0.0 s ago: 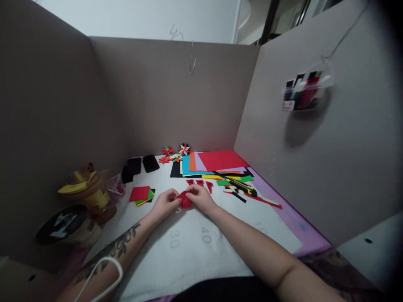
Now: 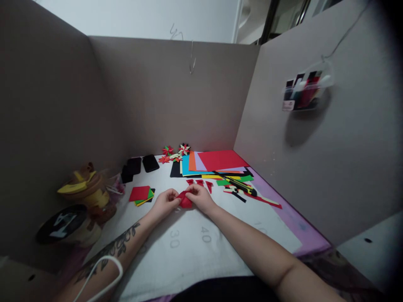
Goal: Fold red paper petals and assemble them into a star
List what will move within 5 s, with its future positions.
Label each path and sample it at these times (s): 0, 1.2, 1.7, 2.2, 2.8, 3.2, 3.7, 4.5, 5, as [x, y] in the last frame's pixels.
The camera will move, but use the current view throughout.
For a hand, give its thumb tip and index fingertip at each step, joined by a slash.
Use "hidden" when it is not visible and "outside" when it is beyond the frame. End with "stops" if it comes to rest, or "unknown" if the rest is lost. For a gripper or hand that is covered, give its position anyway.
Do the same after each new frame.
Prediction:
right hand: [187, 194]/[186, 193] [186, 200]/[184, 203] [186, 197]/[186, 200] [186, 196]/[187, 200] [186, 196]/[187, 200] [185, 197]/[186, 196] [193, 193]/[186, 191] [187, 204]/[179, 206] [186, 204]/[179, 206]

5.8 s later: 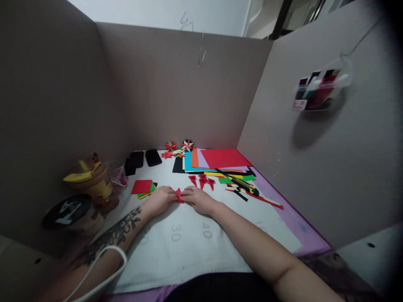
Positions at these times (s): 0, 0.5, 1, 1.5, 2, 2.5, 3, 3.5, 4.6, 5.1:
left hand: [177, 200]/[179, 202] [178, 194]/[176, 198] [179, 194]/[177, 197] [178, 193]/[176, 197] [178, 193]/[176, 197] [173, 191]/[174, 191] [175, 192]/[174, 193] [177, 192]/[175, 194] [180, 198]/[183, 199] [180, 194]/[179, 188]
right hand: [186, 201]/[178, 201] [188, 202]/[182, 206] [187, 202]/[180, 203] [187, 202]/[181, 204] [187, 203]/[179, 203] [186, 205]/[182, 207] [189, 206]/[185, 209] [196, 190]/[191, 189] [186, 200]/[187, 198] [187, 195]/[188, 195]

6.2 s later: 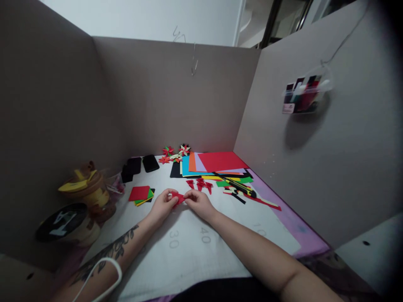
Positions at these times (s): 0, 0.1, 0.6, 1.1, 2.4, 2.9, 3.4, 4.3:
small red folded paper: [179, 198] [179, 198] [179, 197] [179, 198] [182, 197] [175, 198] [175, 197] [185, 191]
left hand: [181, 197]/[178, 195] [181, 197]/[178, 195] [181, 197]/[179, 195] [182, 201]/[183, 195] [181, 198]/[179, 202] [182, 197]/[175, 192] [180, 197]/[177, 187] [181, 199]/[181, 199]

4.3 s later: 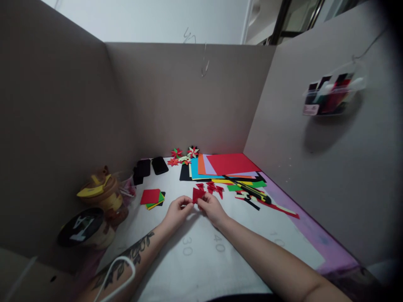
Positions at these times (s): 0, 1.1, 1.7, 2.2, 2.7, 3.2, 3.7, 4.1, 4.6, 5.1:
left hand: [194, 204]/[194, 205] [190, 201]/[188, 200] [192, 202]/[189, 202] [192, 200]/[188, 198] [195, 201]/[192, 199] [197, 203]/[193, 199] [198, 201]/[193, 200] [196, 202]/[193, 200] [199, 203]/[198, 201] [198, 201]/[191, 199]
right hand: [196, 199]/[198, 200] [195, 206]/[197, 198] [195, 200]/[196, 202] [196, 201]/[196, 200] [198, 200]/[200, 201] [201, 199]/[202, 201] [203, 201]/[201, 200] [201, 200]/[197, 201] [201, 199]/[201, 199] [203, 199]/[203, 191]

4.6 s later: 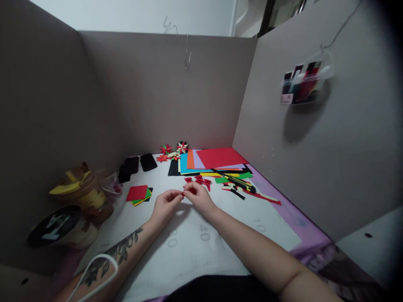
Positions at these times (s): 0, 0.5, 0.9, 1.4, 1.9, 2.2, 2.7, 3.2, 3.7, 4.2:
small red folded paper: [185, 191] [188, 191] [189, 191] [182, 198] [184, 198] [186, 194] [186, 187] [180, 195] [180, 201] [182, 193]
left hand: [182, 196]/[183, 195] [181, 194]/[176, 193] [182, 195]/[177, 191] [180, 198]/[179, 195] [180, 198]/[181, 199] [176, 194]/[176, 198] [179, 194]/[180, 198] [175, 204]/[175, 191] [176, 201]/[181, 199] [175, 204]/[183, 193]
right hand: [186, 192]/[185, 192] [187, 192]/[188, 184] [185, 193]/[187, 185] [185, 195]/[183, 198] [186, 195]/[184, 198] [193, 184]/[194, 188] [180, 193]/[182, 195] [186, 193]/[185, 195] stops

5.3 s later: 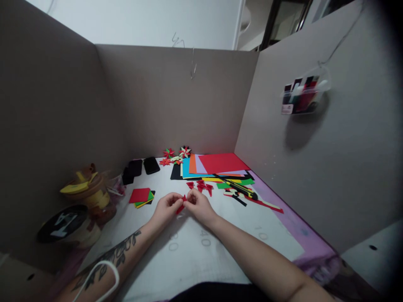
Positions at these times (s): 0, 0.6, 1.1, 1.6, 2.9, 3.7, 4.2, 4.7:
small red folded paper: [182, 205] [181, 202] [185, 206] [183, 204] [180, 202] [185, 202] [182, 195] [183, 197]
left hand: [184, 200]/[183, 198] [181, 198]/[181, 197] [183, 203]/[181, 203] [182, 200]/[181, 202] [178, 199]/[180, 196] [179, 201]/[182, 197] [177, 195]/[177, 195] [178, 197]/[179, 197]
right hand: [185, 202]/[189, 200] [186, 201]/[188, 197] [187, 200]/[188, 199] [186, 201]/[185, 201] [185, 200]/[189, 205] [190, 199]/[184, 196] [193, 188]/[188, 194] [187, 196]/[187, 196]

